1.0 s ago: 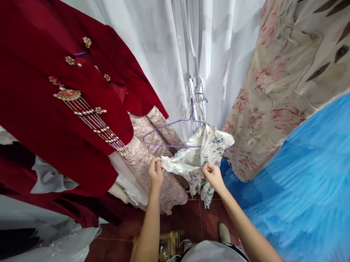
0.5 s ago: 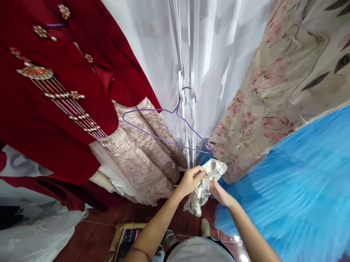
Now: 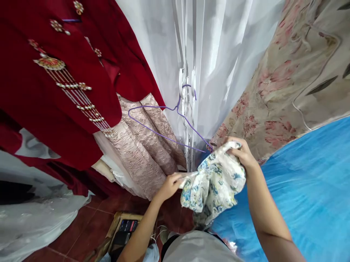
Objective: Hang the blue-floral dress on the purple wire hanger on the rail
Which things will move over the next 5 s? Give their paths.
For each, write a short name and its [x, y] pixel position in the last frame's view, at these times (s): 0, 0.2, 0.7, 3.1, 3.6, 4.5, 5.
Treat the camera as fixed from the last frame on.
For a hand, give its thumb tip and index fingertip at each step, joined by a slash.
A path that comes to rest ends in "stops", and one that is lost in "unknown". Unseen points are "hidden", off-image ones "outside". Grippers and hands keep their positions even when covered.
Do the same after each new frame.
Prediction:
blue-floral white dress: [214, 183] [191, 171] [169, 148] [179, 157] [179, 156] [196, 157] [181, 158]
purple wire hanger: [172, 125] [172, 125] [172, 125] [182, 123] stops
left hand: [183, 180]/[185, 182] [152, 161]/[156, 161] [135, 120]/[142, 112] [159, 161]/[169, 162] [163, 170]/[159, 164] [187, 178]/[187, 176] [185, 185]/[186, 187]
right hand: [225, 152]/[228, 152] [203, 137]/[205, 137] [192, 134]/[195, 134] [181, 178]/[182, 176] [175, 163]/[178, 169] [183, 177]/[185, 185] [181, 147]/[183, 153]

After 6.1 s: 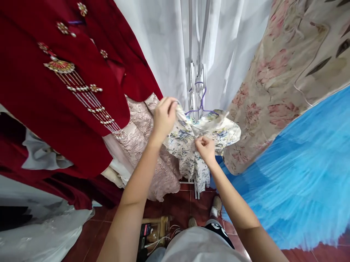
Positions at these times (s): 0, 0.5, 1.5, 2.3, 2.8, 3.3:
blue-floral white dress: [198, 144] [200, 150] [206, 185] [194, 158] [181, 154] [187, 154]
left hand: [175, 105]/[179, 108] [157, 142]/[159, 143] [171, 167]/[177, 166] [171, 139]/[173, 135] [157, 119]/[161, 121] [165, 116]/[166, 123]
right hand: [195, 140]/[198, 145] [199, 165]/[202, 169] [239, 159]/[237, 159] [207, 138]/[205, 142] [207, 141]/[212, 148] [206, 145]/[212, 149]

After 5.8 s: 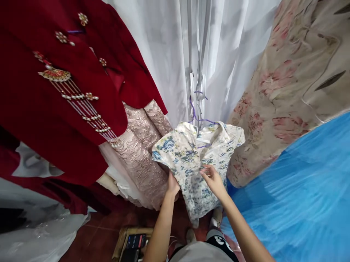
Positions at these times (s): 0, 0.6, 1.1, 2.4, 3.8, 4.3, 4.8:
blue-floral white dress: [198, 162] [195, 151] [196, 153] [196, 168] [200, 182] [206, 231] [196, 184]
purple wire hanger: [199, 126] [180, 126] stops
left hand: [173, 166]/[184, 165] [178, 175]/[175, 171] [194, 178]/[194, 171] [193, 135]/[195, 135] [166, 192]/[174, 197] [200, 216]/[202, 214] [160, 185]/[167, 179]
right hand: [201, 170]/[203, 166] [194, 158]/[195, 160] [197, 171]/[199, 174] [198, 138]/[199, 143] [202, 183]/[204, 183] [210, 206]/[212, 209] [214, 143]/[214, 143]

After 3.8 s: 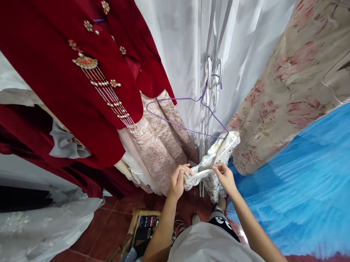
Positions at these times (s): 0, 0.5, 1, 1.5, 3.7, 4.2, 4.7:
blue-floral white dress: [212, 166] [219, 205] [209, 166] [206, 145] [199, 150] [198, 149] [209, 155]
purple wire hanger: [194, 116] [194, 116] [194, 116] [194, 116] [209, 115] [212, 116] [212, 116]
left hand: [183, 171]/[189, 177] [213, 194]/[214, 194] [175, 167]/[181, 163] [155, 136]/[159, 137] [175, 159]/[188, 157] [191, 171]/[190, 166] [182, 168]/[179, 165]
right hand: [214, 167]/[214, 169] [224, 185]/[225, 188] [227, 129]/[227, 129] [225, 122]/[228, 126] [210, 162]/[209, 163] [196, 159]/[199, 163] [208, 163]/[211, 168]

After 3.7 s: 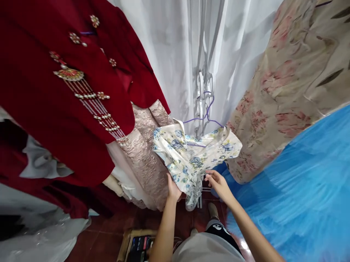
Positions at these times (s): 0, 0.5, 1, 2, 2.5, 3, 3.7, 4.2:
blue-floral white dress: [194, 160] [193, 159] [204, 165] [200, 153] [208, 159] [207, 162] [205, 155] [203, 158]
left hand: [169, 172]/[183, 168] [186, 183]/[185, 177] [177, 181]/[173, 177] [209, 188]/[209, 189] [201, 179]/[201, 176] [203, 132]/[204, 132] [189, 120]/[185, 121] [156, 133]/[153, 136]
right hand: [206, 174]/[205, 174] [192, 170]/[195, 175] [204, 175]/[208, 180] [208, 146]/[209, 150] [207, 131]/[207, 135] [207, 137]/[210, 146] [199, 148]/[202, 154] [203, 170]/[206, 175]

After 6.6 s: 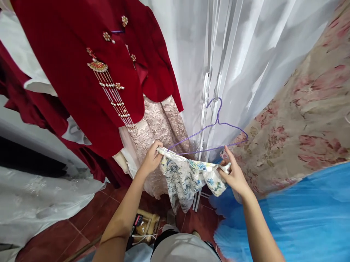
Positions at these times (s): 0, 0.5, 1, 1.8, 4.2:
blue-floral white dress: [189, 178] [173, 163] [171, 175] [192, 178] hidden
left hand: [163, 152]/[162, 151] [155, 139]/[160, 137] [156, 152]/[165, 144] [177, 132]/[182, 132] unknown
right hand: [219, 170]/[224, 148] [206, 167]/[205, 152] [208, 172]/[204, 157] [220, 175]/[214, 168] [218, 186]/[214, 179]

